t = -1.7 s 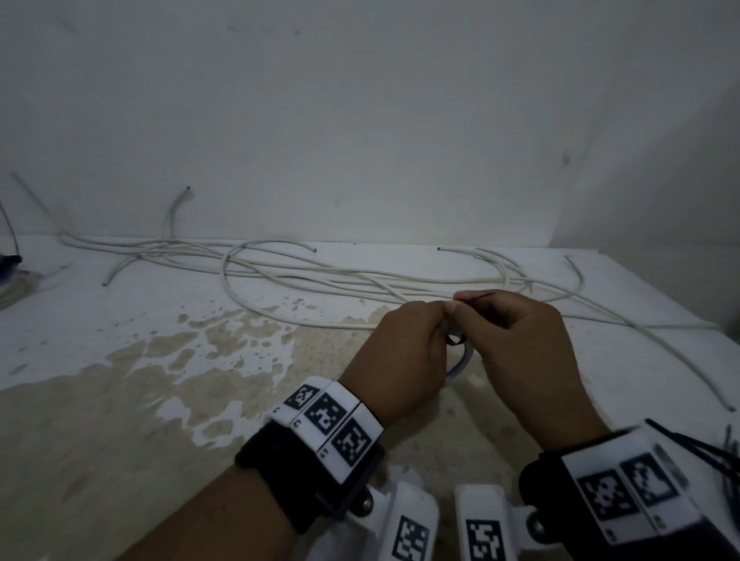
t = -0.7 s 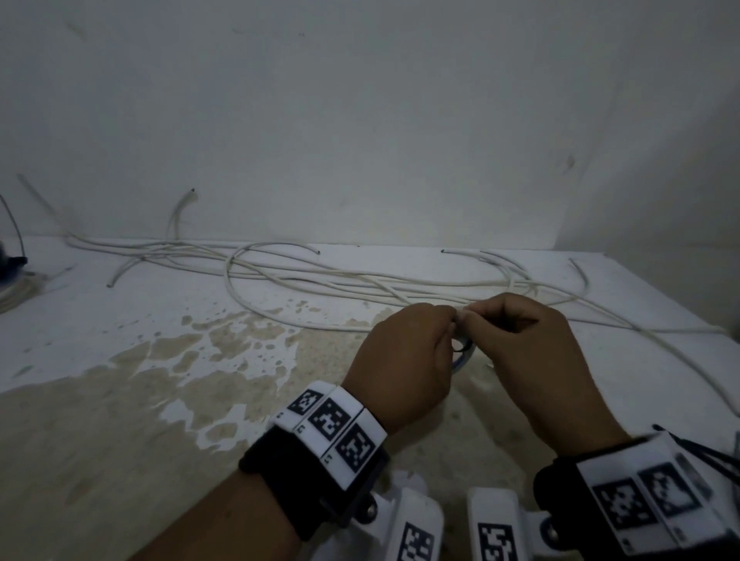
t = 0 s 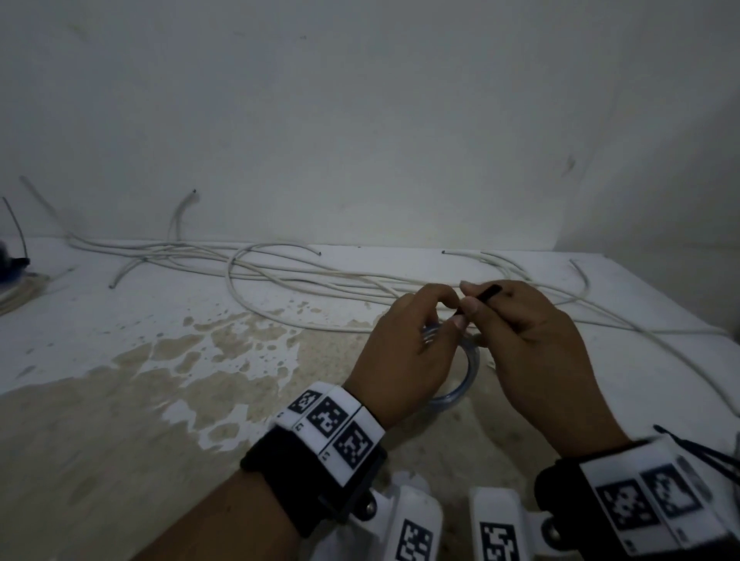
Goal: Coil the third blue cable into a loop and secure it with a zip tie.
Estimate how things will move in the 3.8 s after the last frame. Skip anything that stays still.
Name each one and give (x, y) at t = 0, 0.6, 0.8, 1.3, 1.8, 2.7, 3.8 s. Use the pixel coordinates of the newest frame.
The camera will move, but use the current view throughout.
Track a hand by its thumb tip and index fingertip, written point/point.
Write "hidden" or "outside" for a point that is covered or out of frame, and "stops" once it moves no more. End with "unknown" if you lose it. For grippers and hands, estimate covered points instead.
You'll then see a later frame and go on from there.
gray-blue cable coil: (453, 369) (448, 383) (457, 388) (454, 395) (436, 341) (12, 287) outside
black zip tie: (476, 300) (451, 331) (458, 332) (460, 329) (405, 276) outside outside
left hand: (463, 313)/(467, 303) (449, 323)/(451, 327) (441, 328)/(444, 336) (461, 336)/(459, 340) (404, 290)/(416, 287) outside outside
right hand: (470, 300)/(451, 291) (453, 322)/(448, 319) (461, 321)/(456, 312) (462, 322)/(454, 319) (457, 317)/(447, 318) (154, 293)/(152, 325) (121, 295)/(120, 315)

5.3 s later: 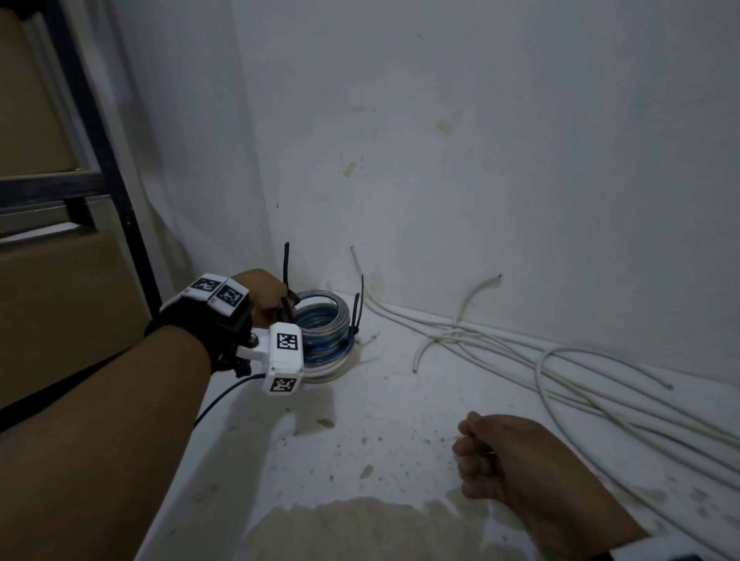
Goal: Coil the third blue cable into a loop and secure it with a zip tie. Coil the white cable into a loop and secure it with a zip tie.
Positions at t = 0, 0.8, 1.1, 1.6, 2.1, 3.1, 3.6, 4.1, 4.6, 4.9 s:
left hand: (285, 299)/(291, 296) (243, 261)/(245, 249) (257, 296)/(256, 303) outside outside outside outside outside outside unknown
right hand: (463, 419)/(454, 442) (466, 415)/(456, 437) (517, 417)/(508, 438) outside outside outside outside unknown

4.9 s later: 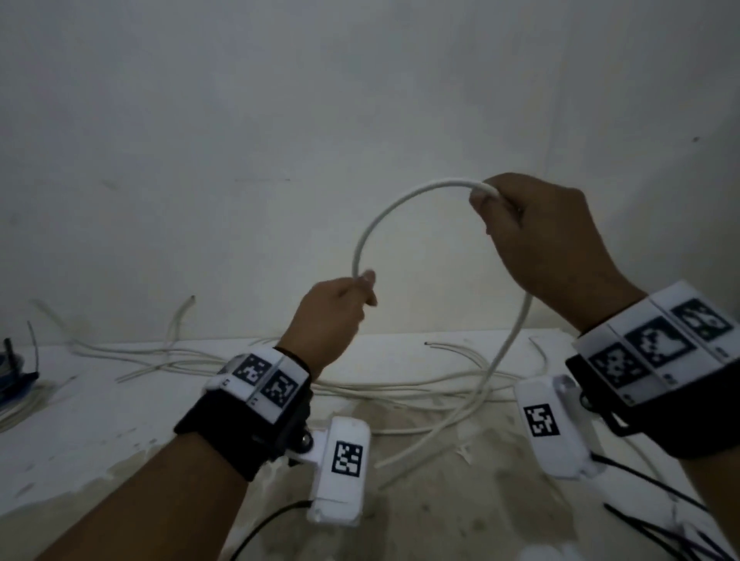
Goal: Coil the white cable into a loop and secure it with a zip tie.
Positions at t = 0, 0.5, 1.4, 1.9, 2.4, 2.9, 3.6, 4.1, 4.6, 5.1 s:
white cable: (410, 194) (334, 129) (377, 251) (347, 334) (330, 337) (359, 343) (396, 324) (416, 247) (454, 284) (393, 382)
left hand: (366, 264)/(373, 301) (235, 185)/(264, 210) (330, 234)/(314, 237) (308, 278)/(325, 288) (301, 297)/(323, 303) (358, 328)/(384, 327) (388, 347)/(402, 367) (408, 311)/(421, 326) (325, 333)/(319, 336) (305, 328)/(312, 336)
right hand: (476, 193)/(478, 220) (487, 314)/(488, 329) (466, 367)/(450, 349) (384, 381)/(384, 354) (342, 346)/(351, 374) (368, 338)/(350, 365) (400, 290)/(385, 309) (460, 194)/(435, 206) (515, 234)/(503, 259) (436, 335)/(421, 346)

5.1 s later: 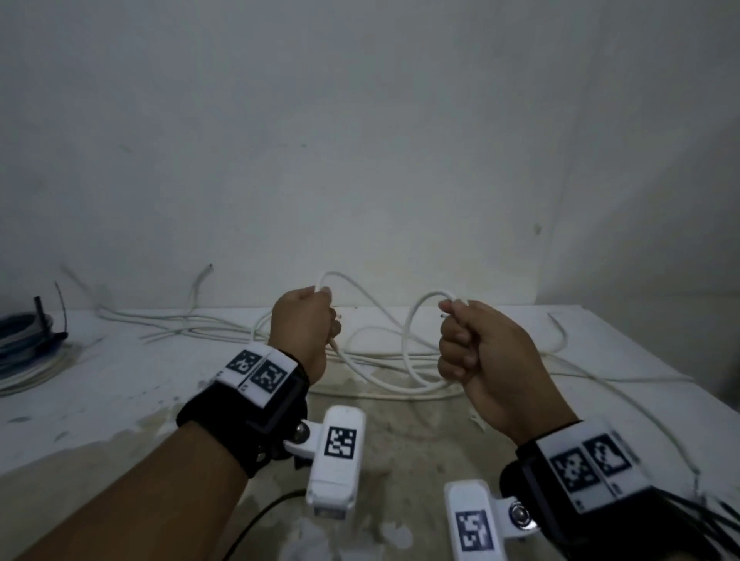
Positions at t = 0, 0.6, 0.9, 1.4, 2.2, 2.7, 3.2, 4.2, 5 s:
white cable: (410, 345) (376, 380) (381, 382) (370, 379) (372, 384) (351, 327) (332, 352) (295, 318) (340, 352)
left hand: (322, 292)/(330, 299) (342, 298)/(359, 302) (359, 325)/(377, 328) (359, 323)/(374, 343) (368, 321)/(359, 357) (316, 279)/(327, 303) (294, 294)/(324, 323) (261, 272)/(269, 286) (319, 307)/(338, 327)
right hand: (456, 298)/(440, 308) (389, 337)/(371, 356) (380, 330)/(373, 352) (367, 332)/(354, 342) (373, 334)/(382, 339) (390, 281)/(381, 282) (347, 295)/(369, 326) (378, 368)/(375, 368) (356, 367)/(368, 392)

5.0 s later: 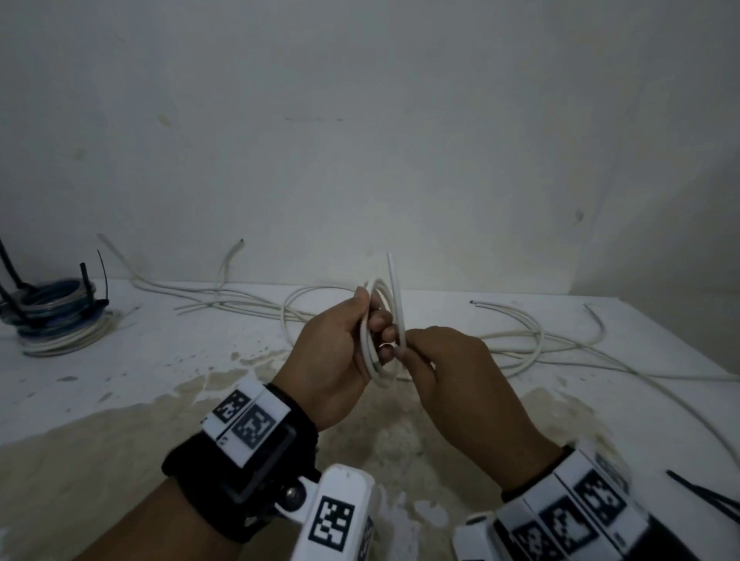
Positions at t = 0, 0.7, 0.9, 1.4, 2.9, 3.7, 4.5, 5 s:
white cable: (383, 330) (386, 353) (397, 403) (433, 408) (544, 487) (517, 467) (465, 416) (439, 406)
black zip tie: hidden hidden hidden hidden hidden outside (511, 402) (411, 357)
left hand: (362, 284)/(382, 305) (374, 292)/(383, 317) (399, 323)/(404, 353) (424, 323)/(442, 359) (517, 401)/(537, 421) (480, 400)/(491, 414) (420, 364)/(433, 383) (407, 352)/(430, 352)
right hand: (399, 346)/(410, 372) (395, 347)/(404, 367) (403, 338)/(386, 301) (438, 338)/(429, 332) (594, 413)/(595, 439) outside (550, 430)/(550, 452) (437, 384)/(422, 394)

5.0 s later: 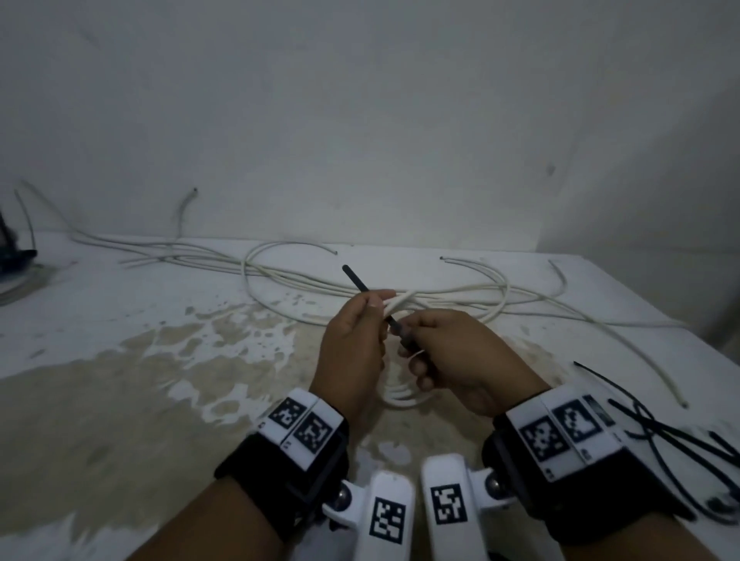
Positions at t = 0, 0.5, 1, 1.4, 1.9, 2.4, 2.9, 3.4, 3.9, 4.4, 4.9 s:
white cable: (404, 350) (394, 357) (391, 370) (397, 371) (398, 372) (401, 374) (404, 374) (406, 375) (408, 376) (410, 374) (415, 373)
black zip tie: (376, 302) (373, 299) (379, 313) (408, 304) (410, 304) (414, 305) (420, 316) (422, 322) (427, 317) (424, 310) (428, 307)
left hand: (373, 297)/(396, 297) (371, 300)/(391, 303) (371, 299)/(381, 283) (387, 301)/(400, 289) (392, 305)/(405, 302) (396, 309)/(410, 302) (405, 311)/(423, 308) (409, 312)/(413, 333) (414, 314)/(427, 331) (400, 302)/(418, 314) (427, 315)/(434, 302)
right hand: (402, 328)/(386, 338) (394, 320)/(378, 331) (393, 319)/(382, 310) (421, 299)/(418, 275) (421, 301)/(414, 281) (430, 299)/(421, 278) (422, 297)/(417, 286) (420, 304)/(419, 305) (422, 305)/(424, 319) (428, 299)/(423, 297) (429, 303)/(417, 299)

